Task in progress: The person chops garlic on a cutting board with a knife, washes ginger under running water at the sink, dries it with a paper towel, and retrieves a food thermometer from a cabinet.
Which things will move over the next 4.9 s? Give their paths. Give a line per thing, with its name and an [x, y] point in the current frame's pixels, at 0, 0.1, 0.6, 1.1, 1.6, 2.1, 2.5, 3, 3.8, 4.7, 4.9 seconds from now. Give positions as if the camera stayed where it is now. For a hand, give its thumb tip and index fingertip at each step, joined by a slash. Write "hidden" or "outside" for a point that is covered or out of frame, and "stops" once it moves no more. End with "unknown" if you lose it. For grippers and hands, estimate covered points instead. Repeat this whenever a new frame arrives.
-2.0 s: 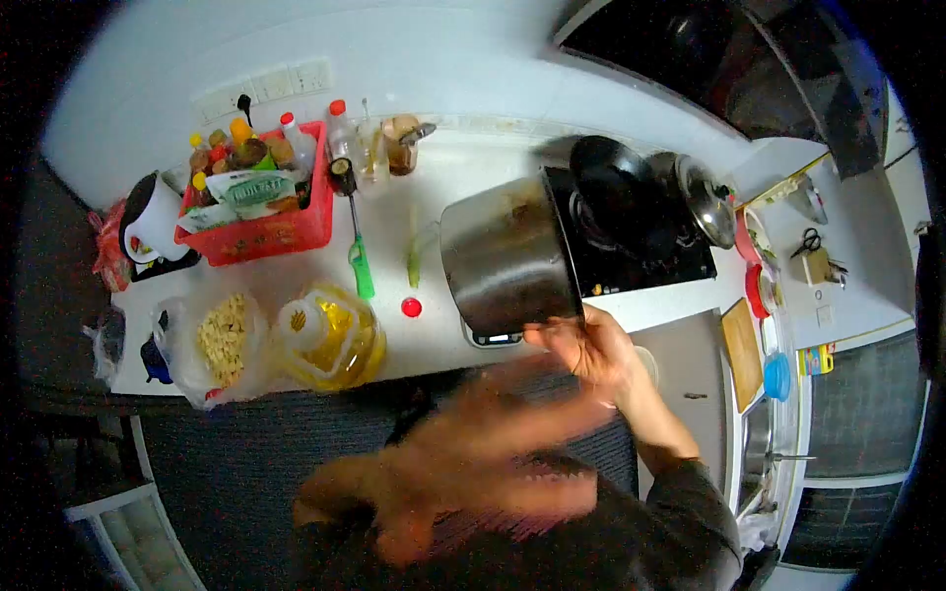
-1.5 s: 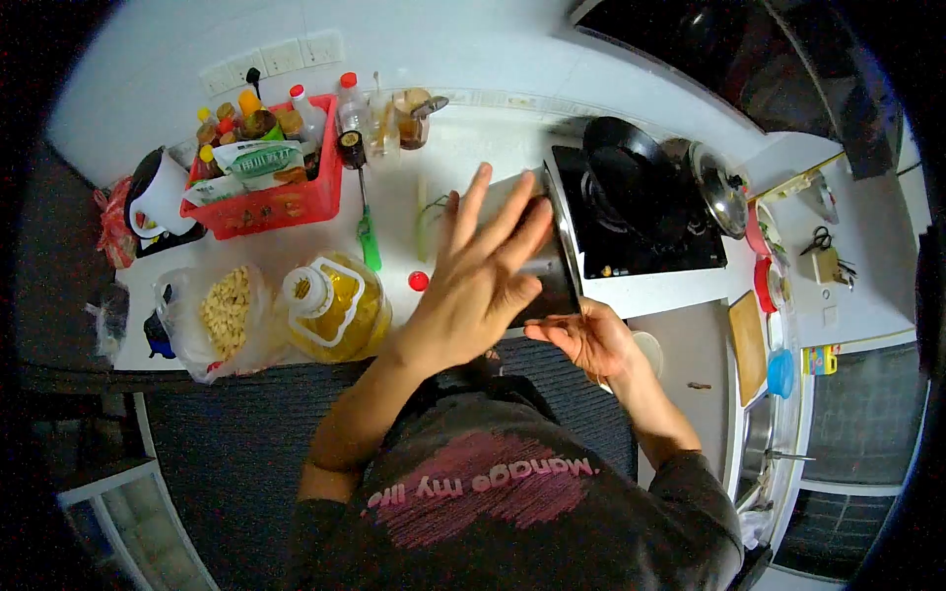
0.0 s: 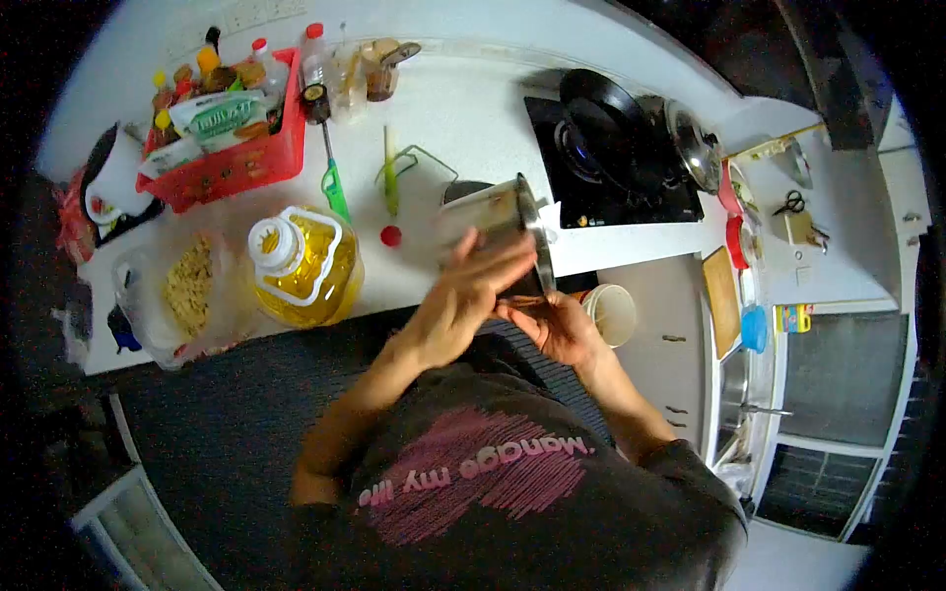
small stainless steel pot: [500, 232] [514, 228] [558, 217] [548, 206] [514, 200] [496, 194] [491, 204] stops
red bottle cap: [390, 235] [390, 235] [390, 235] [390, 235] [390, 235] [408, 239] [422, 242] [435, 285] [249, 241] [216, 253] [216, 258]
large plastic bottle of cooking oil: [305, 267] [305, 267] [305, 267] [305, 267] [305, 267] [305, 267] [305, 267] [305, 267] [287, 269] stops
left hand: [487, 291]/[530, 258] [494, 320]/[546, 302] [424, 330]/[549, 249] [526, 295]/[537, 232] [433, 521]/[628, 462] [416, 242]/[410, 217] [432, 247]/[421, 223] [427, 301]/[361, 259] [310, 334]/[312, 316] [300, 332]/[303, 317] [300, 331]/[300, 318]
right hand: [542, 294]/[510, 299] [552, 286]/[522, 286] [574, 289]/[538, 286] [571, 265]/[540, 259] [523, 241]/[512, 244] [513, 222]/[499, 231] [497, 280]/[490, 266] [455, 298]/[426, 252] [265, 261]/[264, 222] [271, 259]/[229, 262] [256, 258]/[225, 248]

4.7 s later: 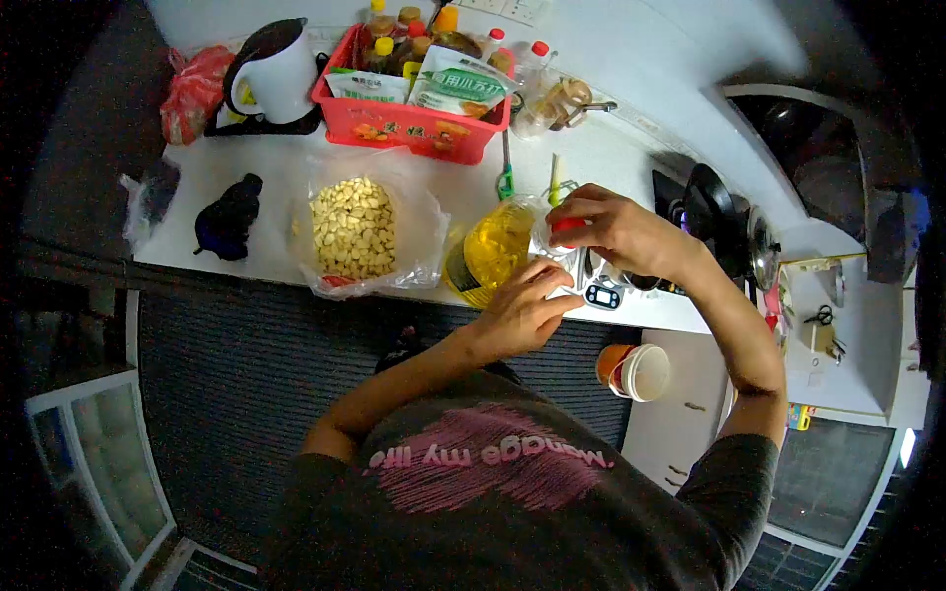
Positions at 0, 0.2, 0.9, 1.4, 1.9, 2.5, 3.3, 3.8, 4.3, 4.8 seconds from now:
red bottle cap: [568, 228] [566, 231] [559, 233] [567, 231] [564, 233] [559, 229] [473, 110] hidden [140, 148] [149, 147]
large plastic bottle of cooking oil: [506, 251] [504, 251] [503, 252] [498, 255] [499, 256] [509, 255] [427, 236] [211, 171] [195, 187] [203, 189]
black and blue cloth: [229, 217] [229, 217] [229, 217] [229, 217] [229, 217] [220, 215] [193, 222] [184, 224] [173, 243] [173, 243]
left hand: [560, 311]/[581, 301] [561, 310]/[579, 301] [567, 320]/[580, 305] [567, 324]/[581, 308] [552, 342]/[570, 323] [234, 237]/[201, 221] [190, 241]/[186, 230] [184, 240]/[179, 226] [158, 110]/[144, 97] [182, 64]/[182, 62]
right hand: [592, 252]/[557, 236] [582, 246]/[555, 224] [568, 253]/[564, 210] [546, 231]/[583, 221] [547, 241]/[572, 214] [564, 272]/[592, 214] [563, 146]/[566, 135] [145, 82]/[137, 66] [151, 164]/[150, 155] [299, 210]/[301, 181]

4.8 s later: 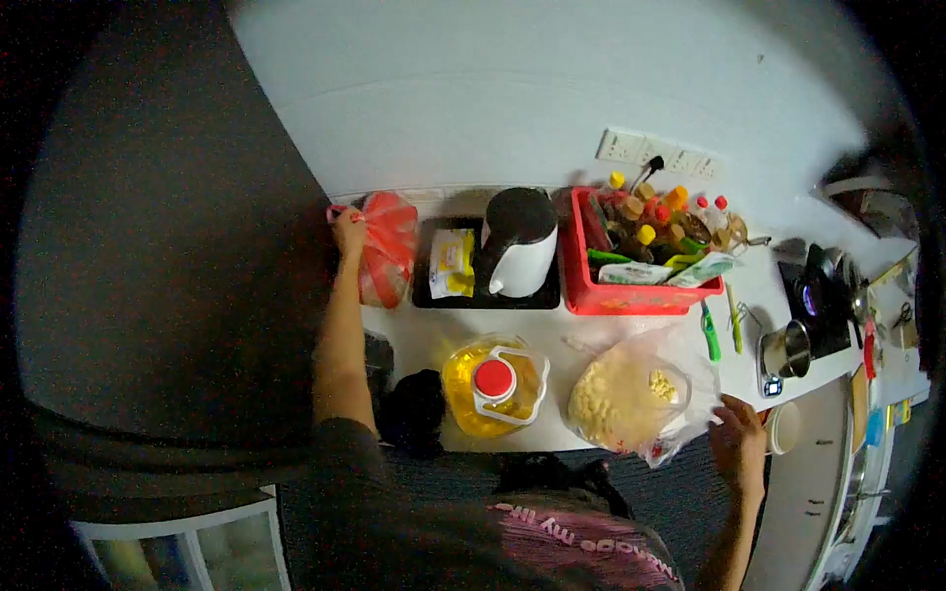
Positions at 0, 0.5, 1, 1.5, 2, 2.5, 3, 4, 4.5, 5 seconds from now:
knotted red plastic bag: [384, 247] [360, 186] [761, 419] [720, 386] [707, 356] stops
handful of peeled garlic cloves: hidden hidden hidden hidden hidden hidden [629, 392] [645, 372] [647, 372] [817, 427]
left hand: [357, 217]/[356, 214] [322, 119]/[322, 107] [857, 374]/[858, 372] [765, 368]/[770, 366] [696, 399]/[695, 383] [609, 400]/[607, 382] [621, 386]/[613, 372] [639, 351]/[639, 347] [634, 357]/[640, 350] [822, 411]/[819, 398]
right hand: [716, 427]/[720, 410] [765, 443]/[767, 435] [808, 423]/[783, 412] [758, 391]/[734, 395] [768, 402]/[765, 395] [628, 403]/[639, 383] [639, 392]/[645, 380] [666, 358]/[657, 353] [667, 364]/[655, 359] [829, 417]/[828, 408]

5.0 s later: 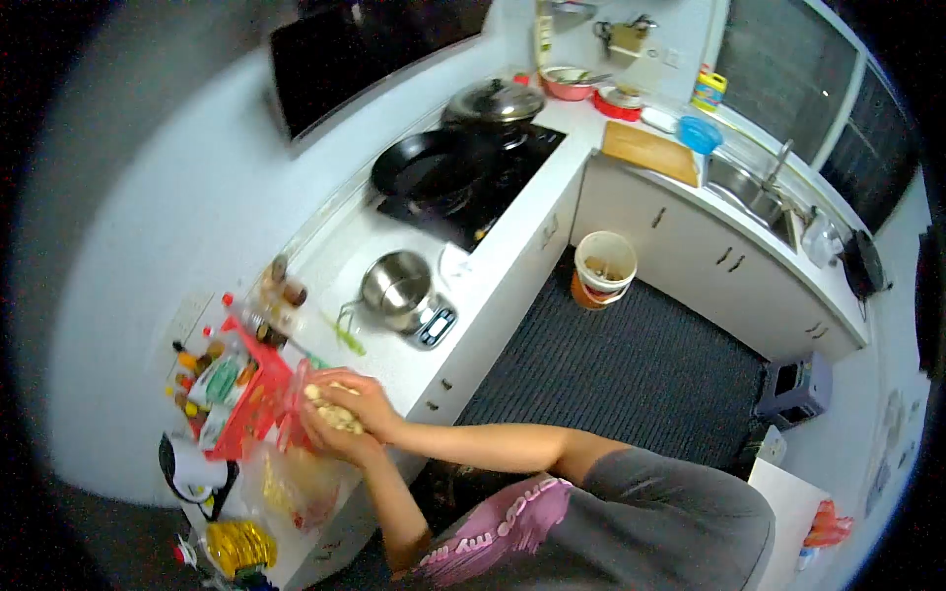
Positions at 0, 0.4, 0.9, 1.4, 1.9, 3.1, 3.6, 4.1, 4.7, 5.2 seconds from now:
handful of peeled garlic cloves: [336, 412] [579, 269] [672, 177] [679, 160] [659, 150] stops
left hand: [306, 402]/[308, 386] [578, 237]/[584, 228] [672, 148]/[675, 150] [680, 138]/[681, 142] [661, 140]/[660, 143] [651, 143]/[651, 138] [667, 163]/[652, 151] [666, 169]/[648, 158] [664, 172]/[650, 158] [650, 162]/[629, 144]
right hand: [324, 394]/[315, 386] [598, 241]/[590, 236] [687, 155]/[679, 152] [689, 144]/[683, 144] [667, 139]/[663, 141] [669, 148]/[666, 141] [671, 159]/[674, 145] stops

